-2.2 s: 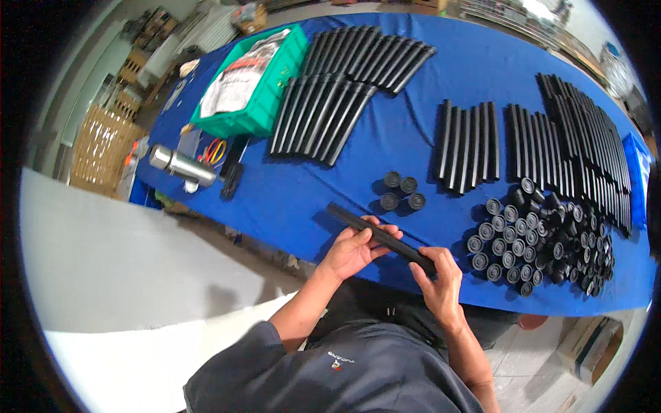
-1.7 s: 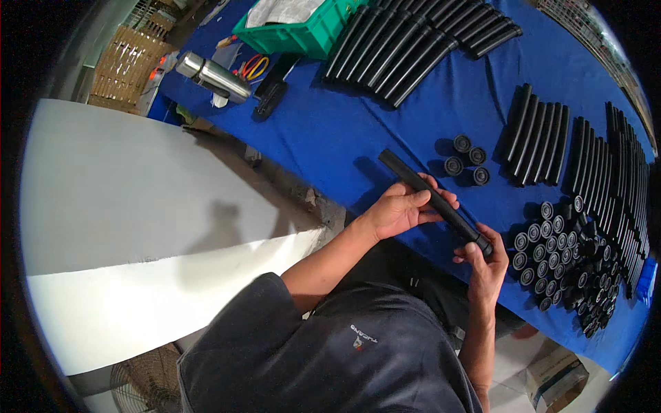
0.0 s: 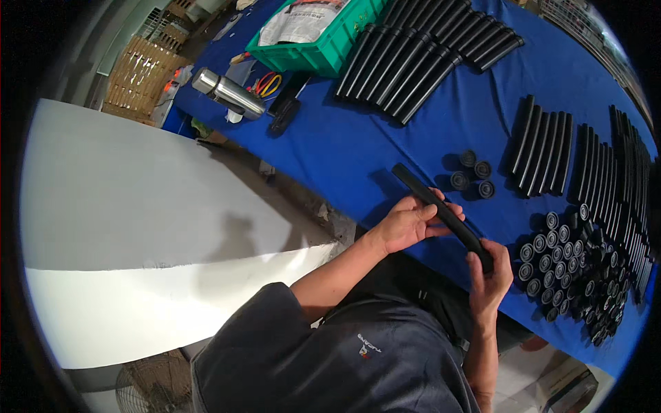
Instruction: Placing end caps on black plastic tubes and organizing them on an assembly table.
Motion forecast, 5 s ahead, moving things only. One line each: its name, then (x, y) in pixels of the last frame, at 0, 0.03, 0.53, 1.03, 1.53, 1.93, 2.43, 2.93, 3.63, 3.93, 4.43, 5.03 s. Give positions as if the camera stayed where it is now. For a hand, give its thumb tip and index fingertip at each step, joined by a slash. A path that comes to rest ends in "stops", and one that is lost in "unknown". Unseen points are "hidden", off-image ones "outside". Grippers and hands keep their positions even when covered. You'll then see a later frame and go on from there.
black plastic tube with end cap: (445, 213) (445, 213) (440, 217) (441, 224) (450, 135) (438, 89) stops
black plastic tube: (522, 134) (522, 134) (522, 134) (522, 134) (522, 134) (522, 134) (522, 134) (522, 134) (522, 134) (510, 127) (495, 106) (435, 208)
left hand: (432, 207)/(439, 195) (432, 207)/(439, 195) (426, 209)/(437, 198) (432, 227)/(447, 205) (431, 153)/(431, 131) (449, 96)/(434, 88) (445, 97)/(436, 80) (459, 106)/(456, 92) (499, 129)/(515, 134) (510, 132)/(503, 110) (496, 106)/(496, 100) (419, 209)/(420, 177)
right hand: (474, 252)/(484, 240) (475, 252)/(486, 239) (468, 253)/(473, 238) (460, 250)/(464, 237) (456, 256)/(478, 227) (457, 253)/(468, 234) (460, 253)/(467, 238) (460, 253)/(465, 239) (461, 252)/(464, 239) (462, 251)/(464, 238) (461, 253)/(466, 239) (456, 258)/(467, 236)

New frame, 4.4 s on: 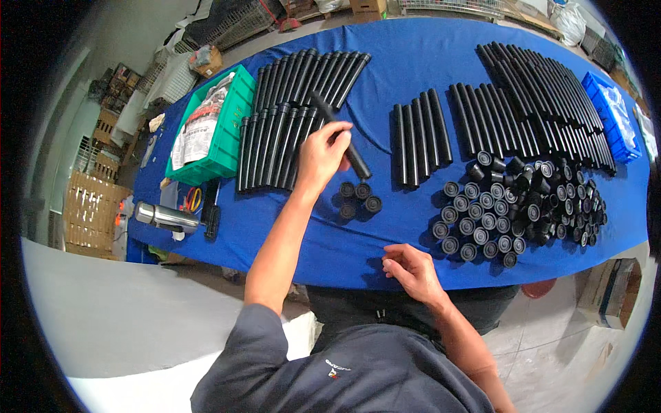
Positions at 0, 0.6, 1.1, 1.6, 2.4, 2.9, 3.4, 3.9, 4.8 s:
black plastic tube: (341, 136) (320, 243) (338, 253) (331, 263) (356, 278) (354, 279) (319, 258) (349, 265) (345, 256)
left hand: (349, 133)/(350, 127) (321, 249)/(310, 225) (307, 243)/(319, 244) (315, 253)/(323, 249) (346, 295)/(340, 279) (341, 277)/(345, 276) (302, 251)/(315, 234) (321, 270)/(328, 253) (343, 267)/(347, 248)
right hand: (387, 263)/(387, 249) (382, 268)/(384, 246) (379, 276)/(376, 246) (383, 268)/(379, 246) (380, 283)/(375, 265) (380, 280)/(380, 270) (377, 295)/(373, 255) (384, 282)/(376, 255) (379, 281)/(383, 257)

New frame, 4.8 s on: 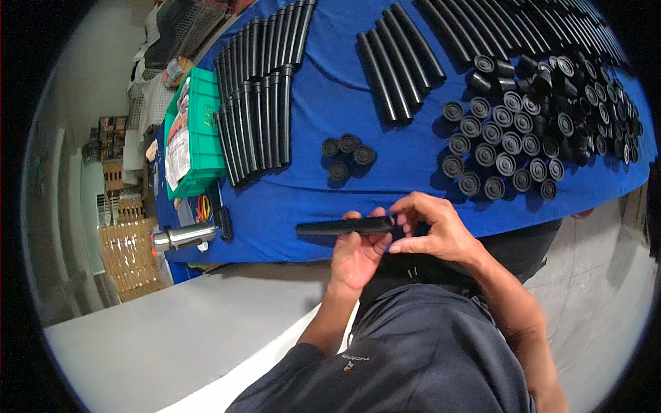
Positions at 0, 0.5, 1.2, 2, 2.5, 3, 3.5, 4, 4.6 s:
black plastic tube: (347, 226) (324, 216) (336, 217) (341, 212) (340, 213) (348, 212) (345, 215) (344, 215) (341, 213)
round black end cap: (364, 155) (371, 154) (405, 199) (414, 205) (410, 206) (414, 210) (406, 214) (404, 216) hidden
left hand: (354, 236)/(353, 212) (347, 220)/(341, 201) (359, 217)/(352, 199) (372, 214)/(365, 197) (370, 214)/(362, 198) (337, 218)/(339, 198) (334, 223)/(333, 204) (334, 220)/(331, 205) (334, 214)/(331, 197)
right hand: (393, 245)/(394, 214) (373, 169)/(378, 121) (405, 214)/(400, 187) (409, 220)/(408, 193) (406, 217)/(404, 193) (404, 220)/(404, 196) (391, 224)/(389, 202) (383, 226)/(385, 208) (380, 228)/(380, 206)

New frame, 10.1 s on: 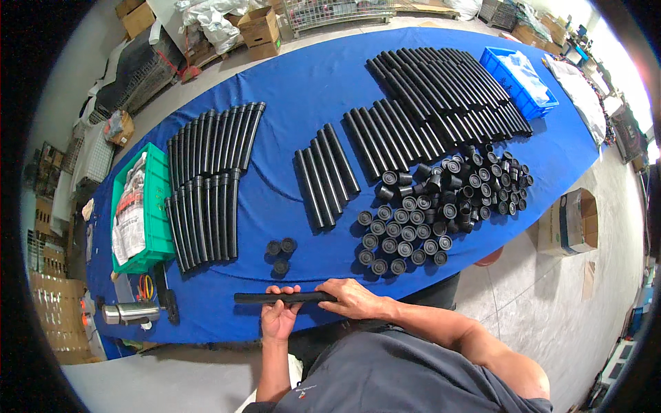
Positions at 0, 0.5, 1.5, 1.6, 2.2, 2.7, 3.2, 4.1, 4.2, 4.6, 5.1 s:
right hand: (322, 306)/(317, 290) (326, 307)/(320, 292) (331, 310)/(325, 293) (329, 306)/(323, 289) (326, 304)/(323, 289) (334, 310)/(332, 300) (330, 308)/(326, 289) (330, 303)/(323, 284) (332, 306)/(330, 294) (335, 301)/(333, 290) (332, 302)/(325, 285)

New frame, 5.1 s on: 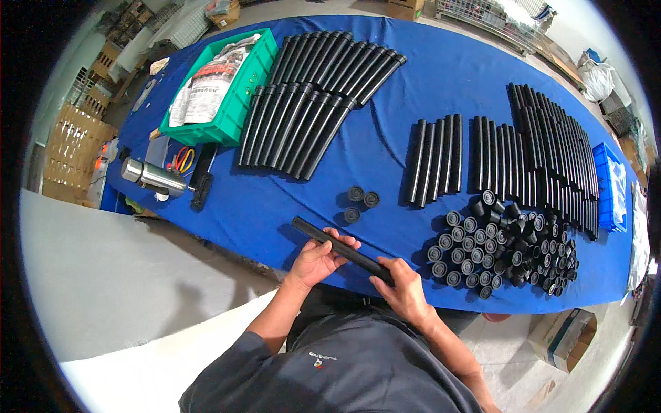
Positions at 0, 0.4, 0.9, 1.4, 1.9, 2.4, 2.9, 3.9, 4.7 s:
black plastic tube: (344, 250) (349, 255) (330, 208) (326, 61) (325, 59) (325, 56) (333, 58) stops
round black end cap: (388, 278) (403, 275) (373, 202) (347, 35) stops
black plastic tube: (417, 161) (417, 161) (417, 161) (417, 161) (417, 161) (417, 161) (417, 161) (384, 144) (348, 266)
left hand: (328, 241)/(335, 232) (287, 226)/(288, 211) (310, 222)/(313, 204) (338, 67)/(329, 62) (336, 58)/(332, 52) (342, 57)/(330, 47) (377, 170)/(383, 154) (389, 145)/(392, 139) (334, 273)/(329, 254)
right hand: (375, 275)/(380, 256) (385, 275)/(383, 264) (364, 276)/(378, 245) (370, 277)/(373, 265) (370, 279)/(373, 267) (371, 277)/(374, 267) (370, 271)/(373, 262) (372, 266)/(375, 258) (353, 282)/(354, 256)

